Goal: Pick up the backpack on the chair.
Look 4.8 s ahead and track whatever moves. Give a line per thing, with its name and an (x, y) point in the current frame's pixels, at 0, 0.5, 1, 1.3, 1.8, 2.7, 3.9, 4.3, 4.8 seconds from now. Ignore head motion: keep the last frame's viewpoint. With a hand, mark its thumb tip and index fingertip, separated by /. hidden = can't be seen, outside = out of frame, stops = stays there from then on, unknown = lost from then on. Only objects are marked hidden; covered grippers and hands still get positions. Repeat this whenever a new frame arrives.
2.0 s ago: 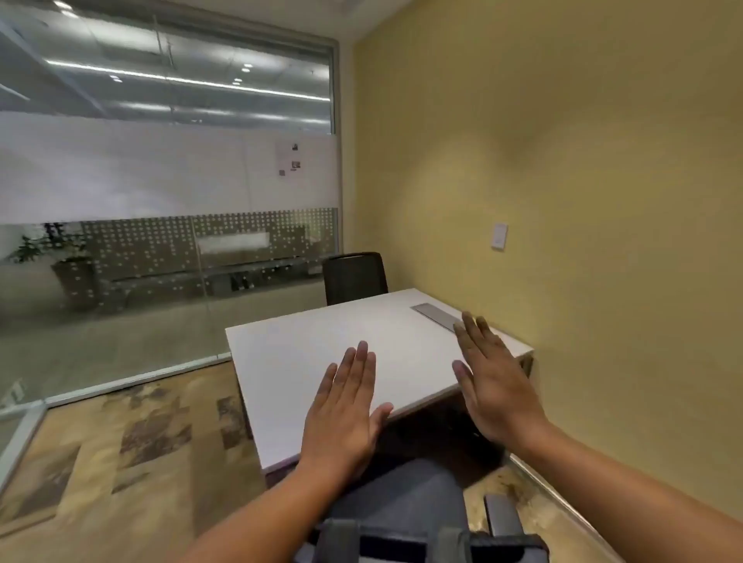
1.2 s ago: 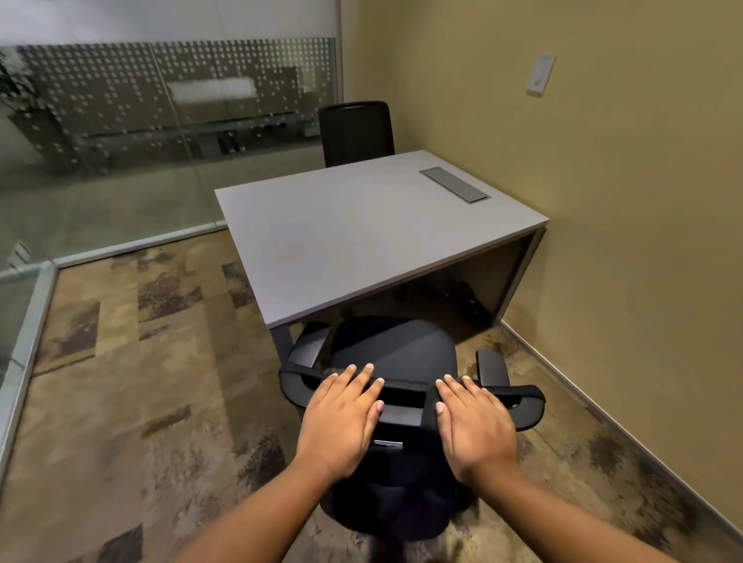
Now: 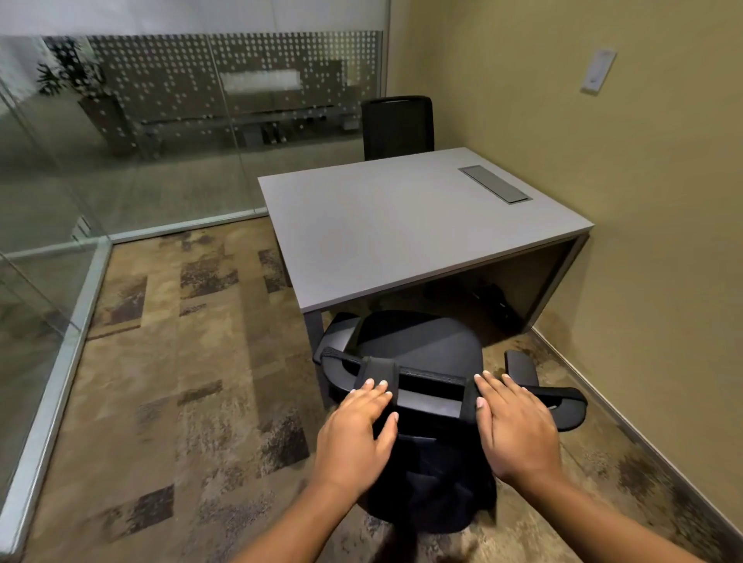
black backpack: (425, 467) (425, 467) (425, 467) (425, 467) (425, 467) (415, 465) (420, 493) (448, 499) (506, 530)
left hand: (394, 411)/(390, 385) (374, 407)/(360, 372) (370, 409)/(357, 376) (371, 409)/(358, 377) (370, 408)/(359, 379) (368, 398)/(352, 427) (356, 442)/(344, 475) (403, 443)/(389, 476) (500, 458)/(471, 488)
right hand: (481, 397)/(478, 380) (482, 398)/(479, 378) (482, 398)/(480, 380) (484, 398)/(480, 380) (484, 398)/(480, 380) (483, 397)/(480, 378) (485, 433)/(502, 443) (548, 453)/(561, 453) (634, 478)/(638, 466)

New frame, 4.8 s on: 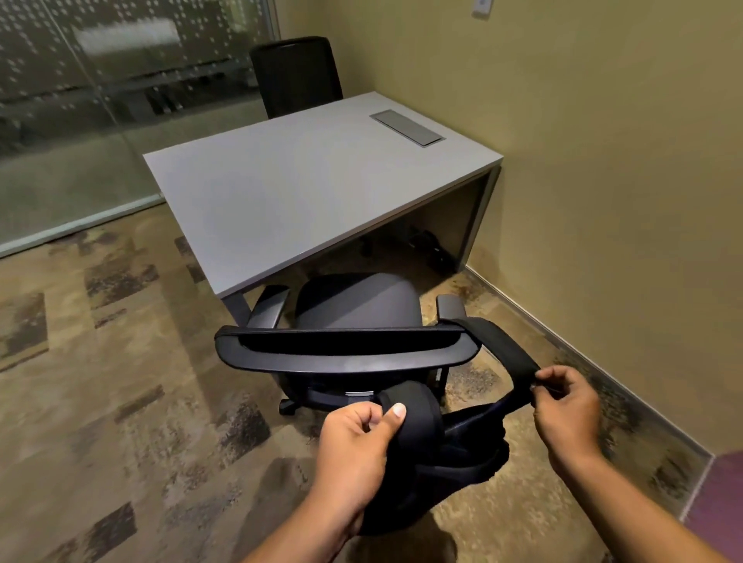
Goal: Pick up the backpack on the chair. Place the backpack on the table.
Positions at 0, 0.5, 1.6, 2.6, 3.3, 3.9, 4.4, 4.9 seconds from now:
black backpack: (430, 462) (481, 476) (540, 508) (622, 463) (608, 409) (689, 286) (627, 213) (570, 149)
left hand: (400, 405)/(373, 442) (478, 415)/(451, 452) (470, 403)/(447, 364) (557, 396)/(579, 352) (566, 349)/(585, 313) (629, 248)/(634, 221) (575, 181)/(584, 156) (528, 118)/(538, 98)
right hand: (531, 387)/(531, 377) (585, 390)/(575, 381) (564, 481)/(534, 464) outside/(739, 390) (718, 355)/(698, 327) outside (715, 154)/(676, 156) (645, 91)/(617, 97)

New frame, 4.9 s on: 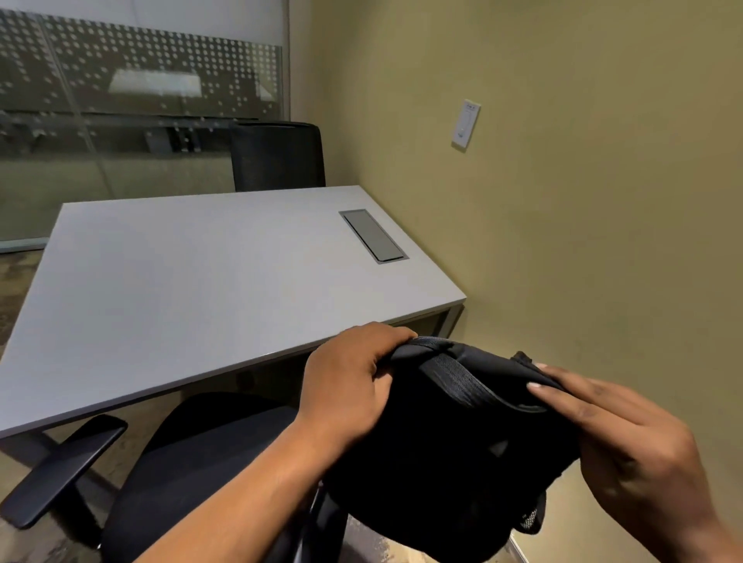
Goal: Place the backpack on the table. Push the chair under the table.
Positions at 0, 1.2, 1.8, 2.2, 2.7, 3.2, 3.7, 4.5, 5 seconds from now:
black backpack: (447, 447) (463, 205) (447, 187) (453, 181) (447, 207) (440, 206) (440, 199) (426, 226) (426, 226)
left hand: (384, 369)/(415, 332) (418, 185)/(429, 164) (428, 163)/(436, 149) (448, 208)/(433, 195) (442, 253)/(430, 235) (435, 248)/(423, 232) (427, 244)/(414, 235) (398, 300)/(368, 289) (366, 370)/(333, 353)
right hand: (583, 402)/(536, 384) (502, 185)/(486, 171) (490, 179)/(479, 160) (457, 199)/(451, 192) (459, 240)/(450, 238) (447, 233)/(439, 228) (439, 238)/(433, 236) (423, 298)/(410, 283) (407, 363)/(392, 340)

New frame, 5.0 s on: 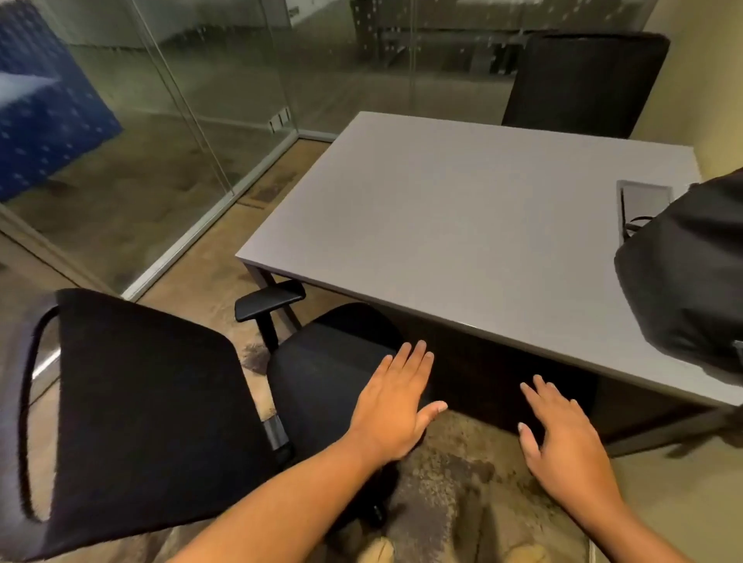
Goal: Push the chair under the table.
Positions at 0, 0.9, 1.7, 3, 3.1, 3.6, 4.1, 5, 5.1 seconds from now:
black office chair with armrests: (250, 424) (250, 424) (250, 424) (262, 405) (263, 406) (287, 397) (323, 382) (349, 372) (353, 370)
left hand: (444, 398)/(428, 350) outside/(275, 497) outside (23, 346)/(71, 332) (26, 345)/(73, 332) (66, 336)/(107, 323) (119, 325)/(154, 306) (173, 335)/(201, 322) (182, 328)/(209, 316)
right hand: (521, 430)/(524, 387) outside (5, 498)/(43, 456) outside/(50, 436) outside/(56, 435) (47, 434)/(109, 419) (146, 413)/(200, 395) (247, 401)/(291, 379) (255, 394)/(297, 371)

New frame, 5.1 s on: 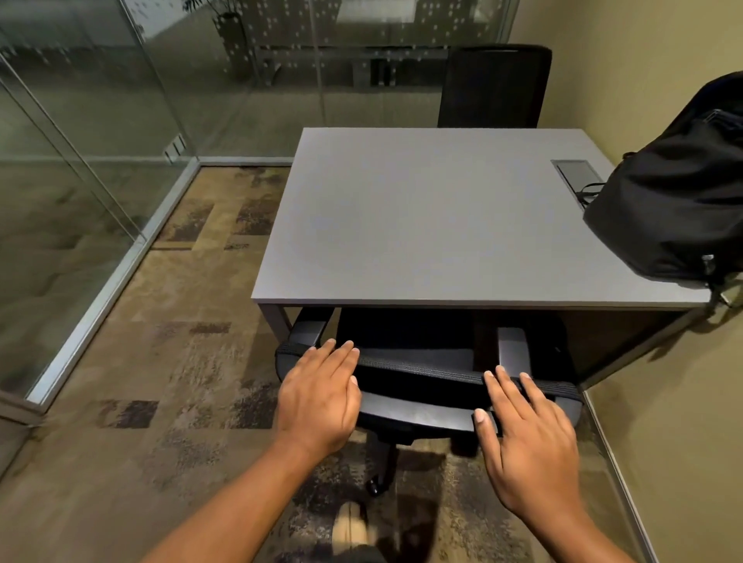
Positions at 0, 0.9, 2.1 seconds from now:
black office chair with armrests: (418, 378) (458, 311) (486, 294)
left hand: (351, 376)/(352, 357) (407, 306)/(400, 297) (426, 279)/(417, 272)
right hand: (479, 410)/(487, 376) (521, 317)/(519, 301) (531, 287)/(526, 274)

